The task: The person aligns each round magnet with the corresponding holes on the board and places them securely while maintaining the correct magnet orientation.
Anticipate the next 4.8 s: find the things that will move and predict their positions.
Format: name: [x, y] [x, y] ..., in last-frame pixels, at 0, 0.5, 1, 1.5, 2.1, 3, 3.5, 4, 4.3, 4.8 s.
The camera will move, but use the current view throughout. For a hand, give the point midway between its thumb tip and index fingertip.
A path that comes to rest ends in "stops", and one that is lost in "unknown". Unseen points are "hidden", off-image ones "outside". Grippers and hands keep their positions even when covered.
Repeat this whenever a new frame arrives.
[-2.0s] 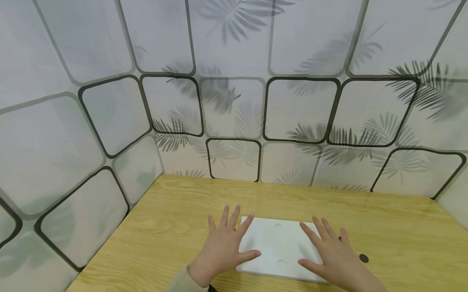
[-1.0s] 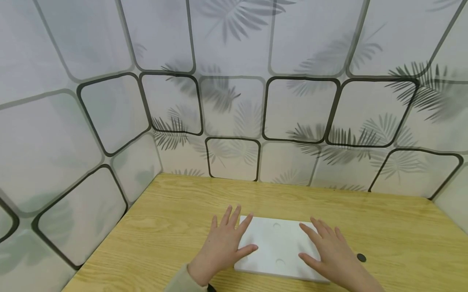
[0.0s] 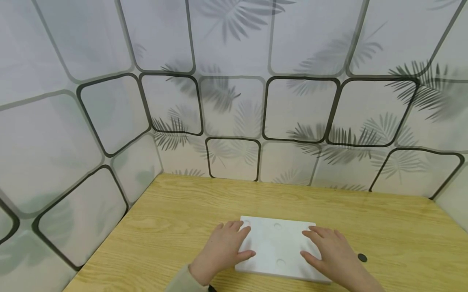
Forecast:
left hand: [252, 241] [254, 249] [253, 254] [252, 256] [249, 257] [247, 260] stops
right hand: [302, 243] [302, 243] [301, 242] [301, 243] [307, 241] [307, 241] [307, 241] [309, 239] [315, 238] [325, 242]

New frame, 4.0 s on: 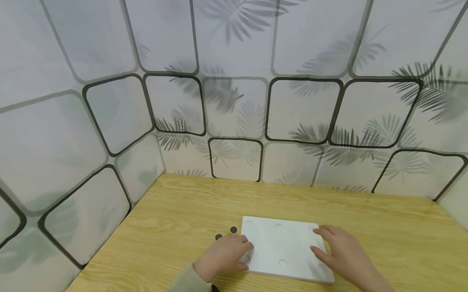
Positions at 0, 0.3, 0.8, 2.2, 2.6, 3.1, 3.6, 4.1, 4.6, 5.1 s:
right hand: [311, 239] [317, 239] [327, 243] [338, 249] [341, 250] [345, 257] [345, 267] [348, 272] stops

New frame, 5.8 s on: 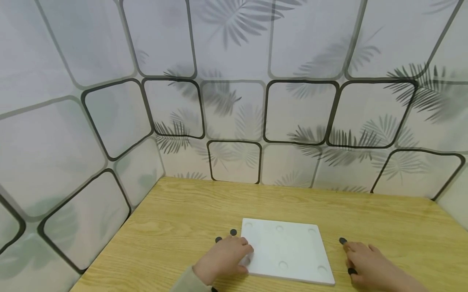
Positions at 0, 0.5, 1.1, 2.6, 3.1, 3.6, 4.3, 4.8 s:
round black magnet: [352, 272] [352, 272] [347, 270] [331, 263] [323, 261] [315, 260] stops
right hand: [352, 273] [352, 271] [347, 270] [331, 264] [324, 262] [316, 262] stops

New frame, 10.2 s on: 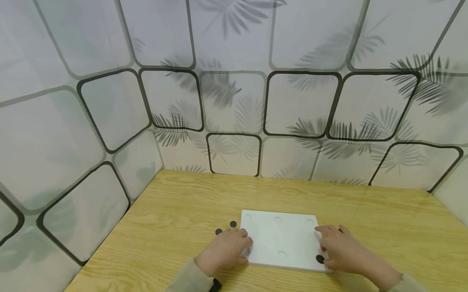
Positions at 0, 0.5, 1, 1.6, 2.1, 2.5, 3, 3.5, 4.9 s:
right hand: [325, 259] [327, 259] [333, 260] [341, 262] [347, 264] [349, 265] [349, 265] [349, 264] [355, 258]

